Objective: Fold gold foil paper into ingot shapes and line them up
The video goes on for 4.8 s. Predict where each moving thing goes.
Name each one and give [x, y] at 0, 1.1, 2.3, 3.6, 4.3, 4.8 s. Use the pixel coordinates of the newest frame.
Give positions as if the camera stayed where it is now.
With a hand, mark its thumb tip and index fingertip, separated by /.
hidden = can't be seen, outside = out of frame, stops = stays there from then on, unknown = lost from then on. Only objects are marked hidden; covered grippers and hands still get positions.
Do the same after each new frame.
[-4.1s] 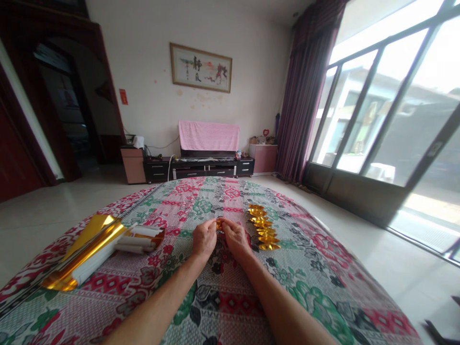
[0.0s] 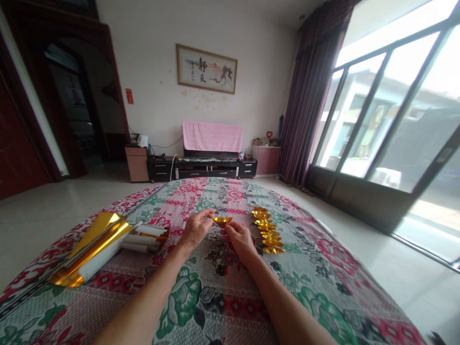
gold foil ingot: [222, 220] [227, 221] [260, 202] [259, 206] stops
left hand: [213, 220]/[215, 211] [218, 224]/[223, 224] [252, 200]/[255, 202] [252, 205]/[255, 206] [236, 206]/[240, 206] [208, 220]/[213, 218]
right hand: [224, 224]/[221, 225] [236, 225]/[232, 223] [272, 202]/[266, 200] [270, 204]/[264, 202] [270, 194]/[263, 193] [219, 228]/[213, 234]

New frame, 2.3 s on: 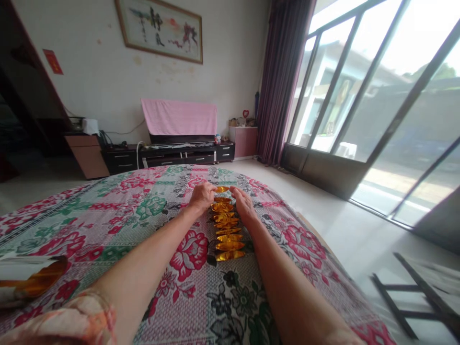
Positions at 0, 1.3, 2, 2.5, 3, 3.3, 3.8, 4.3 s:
small gold foil sheet: hidden hidden hidden hidden hidden hidden [69, 261] [139, 248]
left hand: [212, 190]/[217, 190] [213, 195]/[218, 195] [191, 200]/[199, 198] [138, 229]/[151, 222] [35, 236]/[61, 224] [41, 240]/[65, 229] [38, 243]/[62, 233] [75, 232]/[92, 219]
right hand: [235, 189]/[230, 187] [233, 191]/[228, 189] [230, 181]/[223, 180] [152, 239]/[145, 248] [66, 269]/[83, 249] [72, 261]/[70, 257] [82, 263]/[69, 250] [152, 242]/[147, 234]

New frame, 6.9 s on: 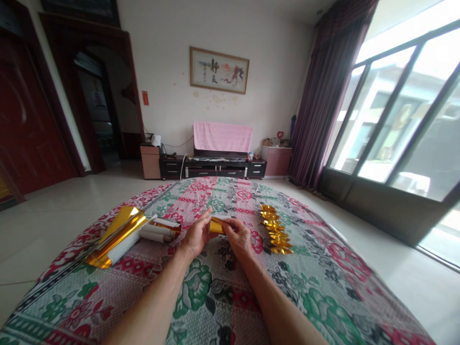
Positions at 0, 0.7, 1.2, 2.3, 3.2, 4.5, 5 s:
small gold foil sheet: [216, 226] [220, 226] [221, 227] [222, 226] [222, 233] stops
left hand: [212, 219]/[214, 209] [217, 220]/[218, 220] [217, 220]/[217, 219] [216, 219]/[217, 218] [212, 226]/[215, 230] [217, 230]/[217, 232] [219, 235]/[217, 232]
right hand: [225, 223]/[223, 222] [229, 221]/[225, 220] [229, 221]/[226, 219] [232, 219]/[230, 219] [231, 227]/[229, 228] [229, 231]/[228, 232] [228, 237]/[228, 232]

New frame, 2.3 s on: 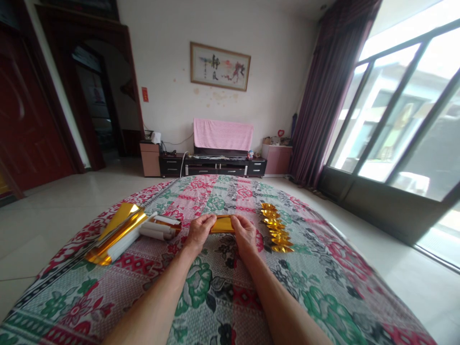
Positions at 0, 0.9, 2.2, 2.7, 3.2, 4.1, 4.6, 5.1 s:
small gold foil sheet: [223, 224] [222, 230] stops
left hand: [216, 216]/[218, 216] [212, 224]/[215, 228] [217, 227]/[218, 229] [220, 233]/[218, 229] [218, 237]/[218, 231] [213, 232]/[217, 233] [219, 236]/[217, 231] [212, 237]/[217, 233]
right hand: [233, 217]/[230, 217] [232, 224]/[230, 226] [230, 229]/[228, 230] [228, 235]/[228, 230] [230, 237]/[228, 229] [233, 236]/[228, 230] [229, 236]/[228, 229] [233, 238]/[228, 230]

